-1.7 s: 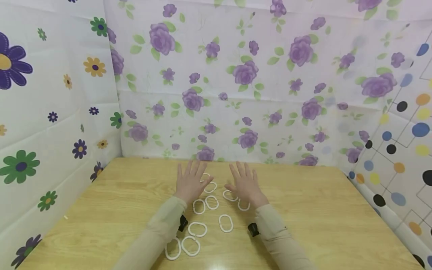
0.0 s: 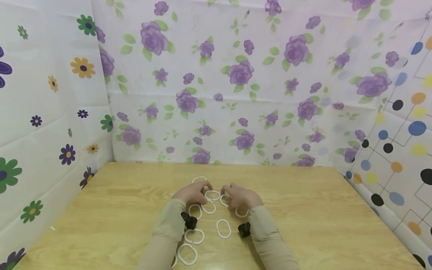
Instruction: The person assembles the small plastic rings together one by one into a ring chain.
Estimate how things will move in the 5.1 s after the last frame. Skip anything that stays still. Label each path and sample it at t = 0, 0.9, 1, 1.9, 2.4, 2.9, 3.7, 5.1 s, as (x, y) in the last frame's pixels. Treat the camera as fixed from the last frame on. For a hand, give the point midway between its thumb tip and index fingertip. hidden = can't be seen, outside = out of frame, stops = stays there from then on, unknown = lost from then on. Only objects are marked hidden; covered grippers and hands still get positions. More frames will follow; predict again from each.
white plastic ring: (212, 195) (214, 201) (213, 202) (203, 198) (205, 195) (204, 189) (203, 186) (214, 186)
white plastic ring: (227, 200) (227, 200) (228, 200) (233, 205) (225, 194) (221, 184) (219, 181) (220, 179)
white plastic ring: (209, 206) (213, 214) stops
left hand: (207, 195) (214, 200) (213, 201) (207, 193) (207, 191) (205, 184) (199, 182) (213, 183)
right hand: (223, 201) (223, 201) (223, 201) (225, 197) (222, 188) stops

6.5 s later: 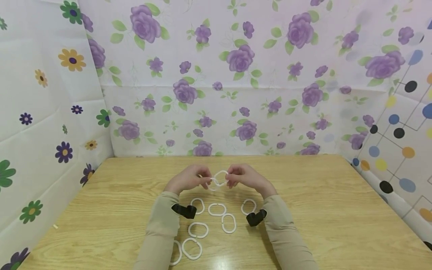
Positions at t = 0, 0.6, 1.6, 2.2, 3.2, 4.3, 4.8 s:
white plastic ring: (221, 178) (223, 177) (219, 174) (217, 169) stops
white plastic ring: (217, 210) (217, 210) (217, 210) (217, 210) (218, 216) (220, 175) (221, 179)
left hand: (209, 179) (207, 184) (212, 176) (211, 173) stops
right hand: (223, 177) (224, 173) (218, 171) (218, 166) (220, 208) (222, 175) (222, 176)

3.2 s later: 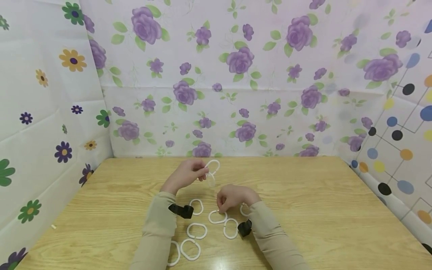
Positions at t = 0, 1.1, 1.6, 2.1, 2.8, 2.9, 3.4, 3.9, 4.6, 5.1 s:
white plastic ring: (212, 179) (212, 180) (213, 179) (215, 184) (216, 185) (216, 185) (216, 186) (216, 188) (214, 187) (209, 192)
white plastic ring: (212, 167) (213, 168) (214, 168) (217, 172) (217, 173) (217, 173) (216, 173) (215, 177) (212, 175) (214, 181)
white plastic ring: (217, 217) (219, 176) (220, 180) (222, 183) (222, 183) (222, 183) (221, 183) (220, 176) stops
right hand: (219, 209) (222, 176) (221, 177) (221, 178) (220, 178) (219, 178) (218, 179) (219, 176) (223, 170) (221, 170)

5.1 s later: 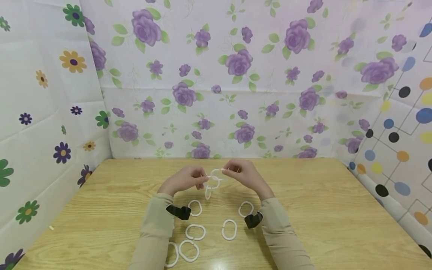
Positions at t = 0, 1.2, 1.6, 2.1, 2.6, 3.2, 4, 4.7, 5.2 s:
white plastic ring: (208, 193) (212, 190) (215, 190) (218, 191) (216, 194) (214, 197) (218, 199) stops
white plastic ring: (213, 182) (216, 181) (214, 180) (217, 180) (217, 185) (214, 190) (218, 195) stops
white plastic ring: (218, 175) (213, 170) (212, 169) (215, 170) (215, 172) (216, 176) (218, 183) (220, 186) (214, 188)
white plastic ring: (246, 209) (246, 209) (246, 211) (230, 194) (230, 179) (228, 182) (226, 189) (224, 177) (215, 179)
left hand: (205, 179) (206, 170) (206, 169) (208, 169) (210, 170) (211, 173) (215, 179) (214, 178) (206, 178)
right hand: (220, 171) (235, 195) (243, 202) (233, 189) (232, 174) (229, 176) (226, 182) (226, 175) (221, 186)

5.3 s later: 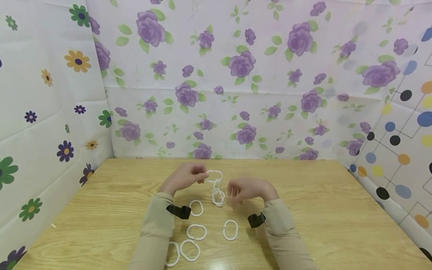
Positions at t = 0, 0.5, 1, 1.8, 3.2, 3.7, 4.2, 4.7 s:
white plastic ring: (214, 176) (213, 174) (213, 174) (213, 174) (216, 181) (215, 183) (218, 186) (218, 188)
white plastic ring: (231, 230) (231, 228) (218, 222) (224, 208) (225, 184) (224, 184) (224, 181) (218, 177)
right hand: (226, 197) (228, 216) (224, 214) (228, 200) (226, 177) (225, 177) (223, 176) (221, 177)

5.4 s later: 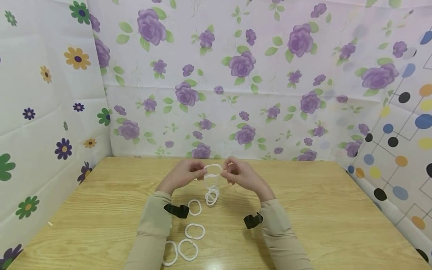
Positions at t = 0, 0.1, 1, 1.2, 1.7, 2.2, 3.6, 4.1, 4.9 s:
white plastic ring: (213, 170) (212, 169) (212, 169) (212, 169) (212, 171) (212, 172) (213, 185) (214, 186) (207, 182)
white plastic ring: (194, 208) (194, 208) (207, 210) (205, 208) (217, 205) (225, 188) (221, 175) (217, 174) (210, 170)
left hand: (205, 172) (204, 171) (203, 171) (204, 171) (204, 172) (204, 173) (211, 180) (209, 179) (203, 171)
right hand: (219, 172) (216, 176) (208, 215) (208, 211) (215, 194) (222, 180) (221, 174) (219, 173) (199, 204)

